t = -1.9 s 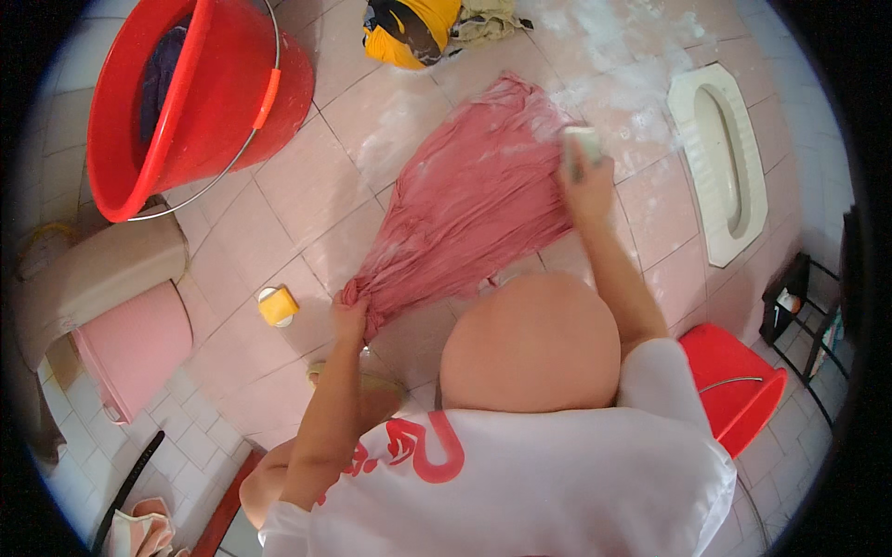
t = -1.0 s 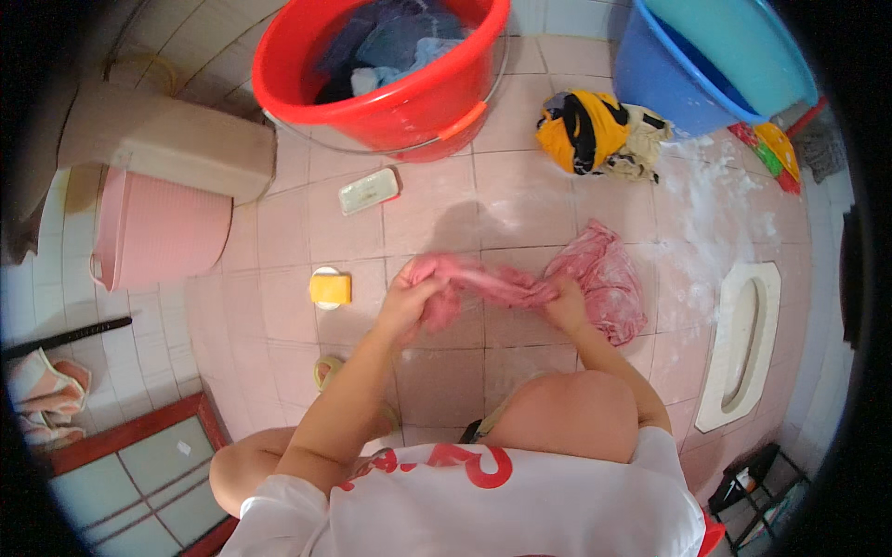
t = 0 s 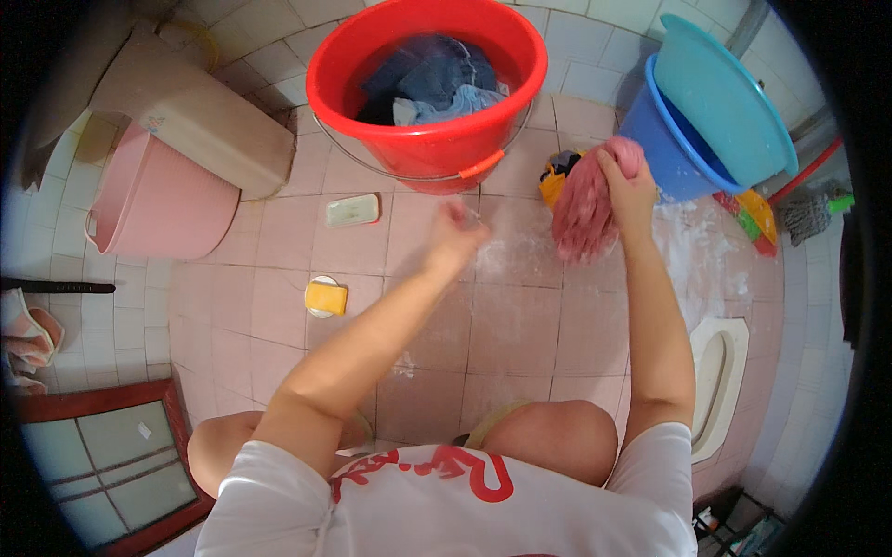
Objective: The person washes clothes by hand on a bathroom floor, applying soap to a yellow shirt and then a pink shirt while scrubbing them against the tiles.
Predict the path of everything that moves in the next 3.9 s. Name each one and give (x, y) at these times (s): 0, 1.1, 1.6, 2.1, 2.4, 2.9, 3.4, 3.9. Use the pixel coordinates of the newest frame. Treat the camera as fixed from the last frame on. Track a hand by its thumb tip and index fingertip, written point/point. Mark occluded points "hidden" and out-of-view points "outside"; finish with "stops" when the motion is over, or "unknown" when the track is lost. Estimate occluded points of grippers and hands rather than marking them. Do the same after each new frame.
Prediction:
pink shirt: (591, 202) (560, 173) stops
blue, grey and black polo shirt: (460, 104) (536, 34) (732, 255) (561, 302) (512, 307) (516, 250) (494, 256) (500, 224)
left hand: (492, 230)/(465, 212) (446, 149)/(424, 126) (555, 267)/(560, 221) (472, 279)/(480, 277) (500, 283)/(502, 289) (463, 194)/(475, 193) (489, 211)/(472, 203) (354, 120)/(362, 99)
right hand: (604, 161)/(614, 154) outside (794, 215)/(774, 199) (683, 295)/(672, 298) (549, 321)/(564, 283) (585, 277)/(577, 250) (560, 254)/(576, 229) (606, 255)/(601, 242)

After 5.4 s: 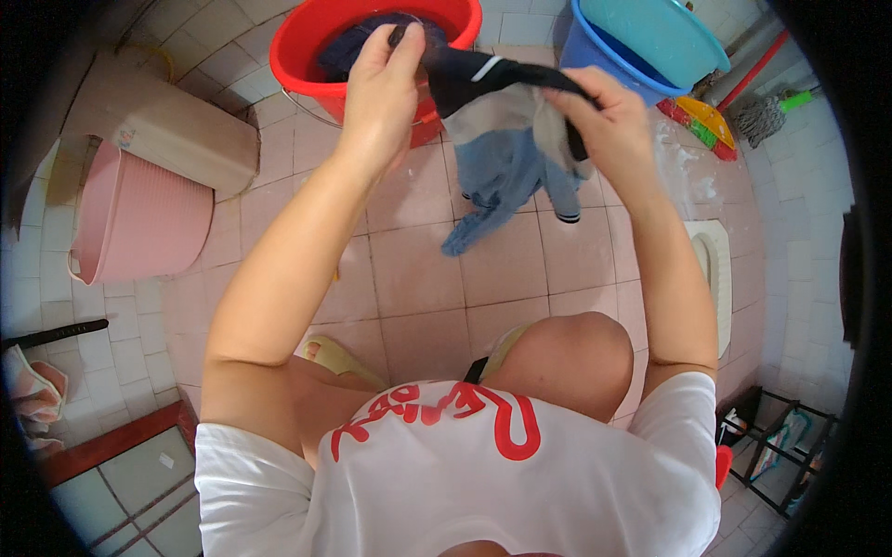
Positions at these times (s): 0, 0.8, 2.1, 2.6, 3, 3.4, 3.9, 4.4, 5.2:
blue, grey and black polo shirt: (505, 146) (547, 114) (476, 168) (490, 172) (451, 201) (492, 185) (529, 168) (477, 171) (470, 164)
left hand: (420, 27)/(427, 26) (431, 103)/(435, 73) (398, 79)/(410, 91) (398, 86)/(410, 91) (449, 117)/(451, 118) (386, 210)/(403, 187) (539, 109)/(551, 117) (445, 91)/(448, 99) (436, 94)/(439, 99)
right hand: (551, 94)/(549, 81) (741, 36)/(724, 23) (539, 141)/(540, 149) (608, 137)/(588, 135) (487, 201)/(483, 196) (602, 101)/(593, 117) (487, 150)/(472, 145) (538, 183)/(529, 181) (618, 196)/(623, 183)

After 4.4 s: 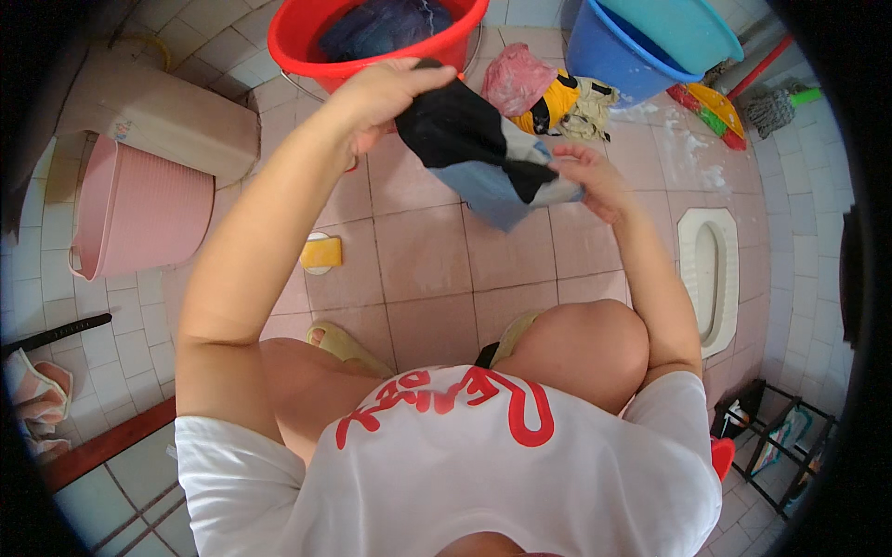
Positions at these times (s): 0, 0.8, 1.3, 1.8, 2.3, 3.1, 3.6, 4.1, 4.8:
blue, grey and black polo shirt: (485, 153) (479, 146) (443, 164) (439, 128) (428, 163) (476, 220) (545, 152) (728, 144) (512, 218)
left hand: (452, 70)/(455, 79) (442, 73)/(446, 78) (407, 73)/(386, 63) (283, 63)/(245, 52) (344, 69)/(328, 51) (446, 257)/(428, 258) (488, 81)/(465, 91) (663, 200)/(649, 187) (460, 264)/(451, 212)
right hand: (548, 165)/(538, 163) (629, 180)/(635, 168) (477, 155)/(456, 131) (562, 147)/(557, 107) (512, 210)/(492, 181) (555, 161)/(564, 140) (691, 154)/(692, 134) (739, 53)/(739, 33) (542, 240)/(571, 218)

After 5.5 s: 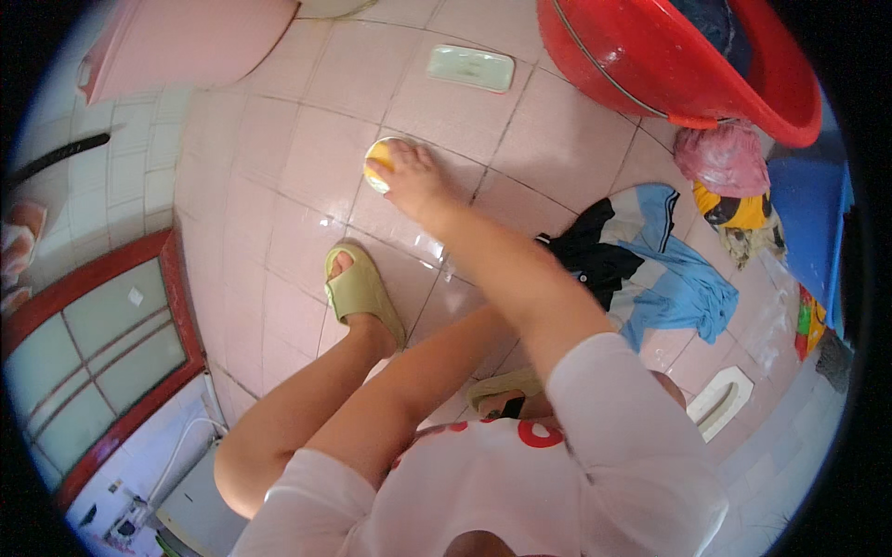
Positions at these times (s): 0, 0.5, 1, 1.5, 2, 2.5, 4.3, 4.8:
blue, grey and black polo shirt: (644, 267) (642, 237) (610, 277) (632, 264) (628, 264) (617, 266) stops
yellow soap bar: (381, 163) (472, 200) (692, 212) (589, 242) (645, 271) (673, 338) (693, 309) (689, 318)
left hand: (552, 292)/(564, 266) (527, 293)/(544, 267) (510, 289)/(523, 272) (513, 283)/(525, 268) (508, 276)/(518, 261) (506, 267)/(517, 253) (513, 300)/(512, 289) (507, 301)/(505, 292)
right hand: (387, 185)/(370, 157) (470, 219)/(442, 175) (656, 202)/(666, 196) (545, 243)/(548, 228) (599, 254)/(614, 245) (640, 312)/(656, 306) (655, 280)/(672, 275) (655, 289)/(668, 285)

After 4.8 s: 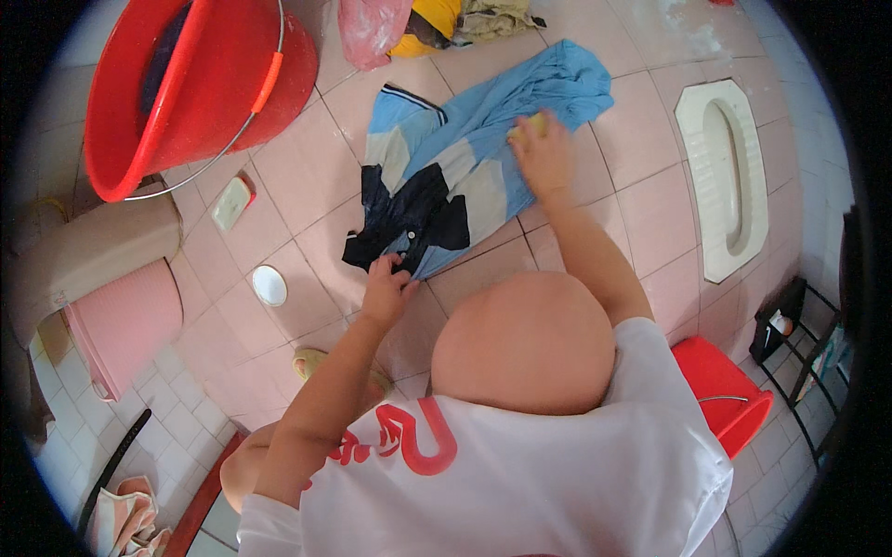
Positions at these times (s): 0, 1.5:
yellow soap bar: (530, 130) (563, 204)
left hand: (414, 285)/(405, 282) (434, 318)/(438, 309)
right hand: (513, 141)/(519, 123) (557, 209)/(553, 199)

